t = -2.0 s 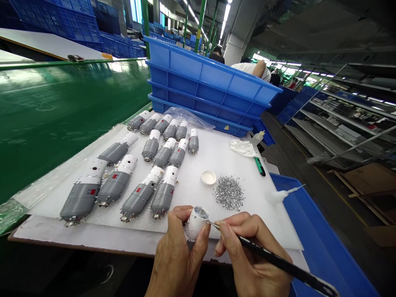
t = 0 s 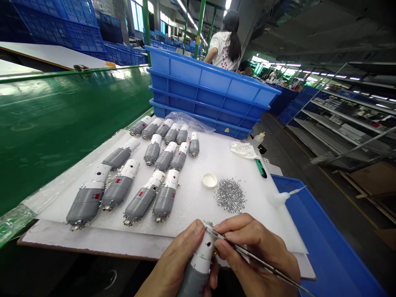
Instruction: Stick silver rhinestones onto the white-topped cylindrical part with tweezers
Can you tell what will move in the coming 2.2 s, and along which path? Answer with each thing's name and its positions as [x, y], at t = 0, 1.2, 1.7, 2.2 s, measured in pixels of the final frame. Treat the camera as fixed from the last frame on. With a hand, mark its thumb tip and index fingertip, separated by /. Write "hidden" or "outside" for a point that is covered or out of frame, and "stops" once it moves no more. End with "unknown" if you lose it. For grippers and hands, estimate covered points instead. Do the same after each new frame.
white-topped grey cylindrical part: [198, 266] [191, 247] [194, 246] [192, 250]
black metal tweezers: [260, 261] [241, 200] [264, 249] [251, 259]
left hand: [203, 221]/[215, 250] [197, 213]/[208, 232] [206, 216]/[206, 218] [204, 220]/[202, 225]
right hand: [222, 241]/[226, 248] [219, 194]/[222, 200] [227, 228]/[230, 232] [224, 244]/[227, 250]

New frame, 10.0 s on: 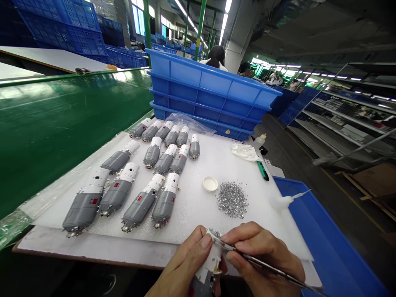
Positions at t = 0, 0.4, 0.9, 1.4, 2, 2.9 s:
white-topped grey cylindrical part: [207, 269] [207, 268] [203, 266] [199, 246] [201, 288] [199, 290]
black metal tweezers: [267, 266] [265, 266] [241, 271] [282, 264] [263, 234] [278, 252]
left hand: [212, 229]/[214, 256] [214, 229]/[214, 255] [211, 226]/[211, 251] [214, 232]/[207, 237] [216, 246]/[221, 287] [218, 248]/[219, 276]
right hand: [231, 251]/[241, 255] [230, 252]/[237, 261] [225, 251]/[227, 259] [244, 245]/[252, 249] [236, 256]/[246, 244] [232, 260]/[247, 266]

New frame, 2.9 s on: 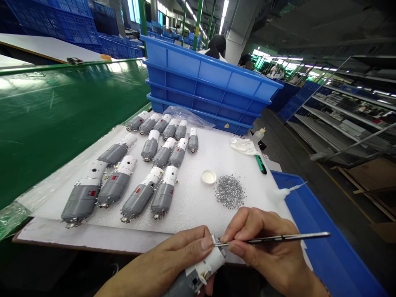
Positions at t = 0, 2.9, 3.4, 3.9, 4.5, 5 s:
white-topped grey cylindrical part: [197, 276] hidden hidden [182, 246] [194, 244] [191, 247]
black metal tweezers: [272, 239] [263, 236] [249, 216] [244, 225] [268, 255] [252, 253]
right hand: [228, 248]/[243, 253] [229, 219]/[234, 228] [225, 203]/[227, 209] [227, 209]/[224, 213] [230, 239]/[234, 247] [222, 240]/[227, 245]

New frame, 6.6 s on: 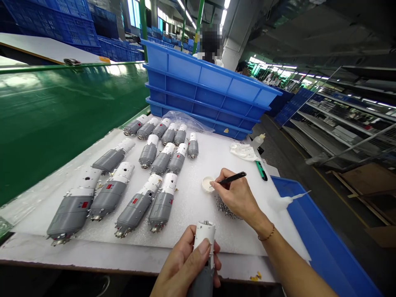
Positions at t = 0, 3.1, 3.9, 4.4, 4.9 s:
white-topped grey cylindrical part: [202, 266] [187, 243] [187, 274] [192, 280] [193, 278]
black metal tweezers: [229, 180] [261, 271] [272, 275] [256, 276] [256, 276]
left hand: [209, 235]/[214, 247] [198, 232]/[190, 239] [189, 225]/[206, 264] [201, 231]/[214, 291] [197, 228]/[209, 289]
right hand: [213, 182]/[220, 188] [216, 237]/[219, 260] [231, 245]/[239, 259] [217, 252]/[223, 262] [217, 249]/[219, 265]

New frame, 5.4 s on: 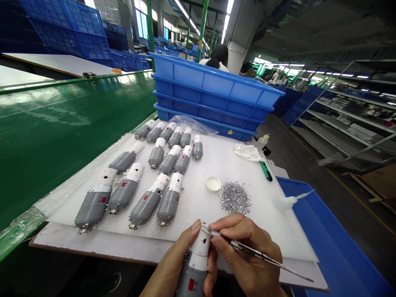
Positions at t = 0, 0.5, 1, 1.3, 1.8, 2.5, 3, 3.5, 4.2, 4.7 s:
white-topped grey cylindrical part: [196, 266] [198, 266] [198, 266] [199, 268] [202, 271] [199, 273] [199, 274] [199, 272] [192, 266] [193, 264]
black metal tweezers: [257, 252] [262, 259] [258, 262] [258, 242] [251, 221] [260, 243] [266, 254] [267, 262] [283, 261] [278, 261]
left hand: [203, 220]/[215, 269] [203, 224]/[219, 273] [201, 219]/[220, 265] [200, 223]/[220, 269] [208, 224]/[223, 251] [201, 226]/[221, 278] [201, 225]/[219, 282] [202, 226]/[220, 278] [193, 220]/[216, 249] [193, 221]/[215, 253]
right hand: [219, 237]/[223, 242] [221, 237]/[226, 242] [219, 237]/[220, 244] [219, 235]/[222, 243] [219, 231]/[229, 235] [220, 241]/[228, 243] [222, 242]/[227, 245] [222, 243]/[224, 251] [237, 240]/[245, 244] [236, 241]/[243, 248]

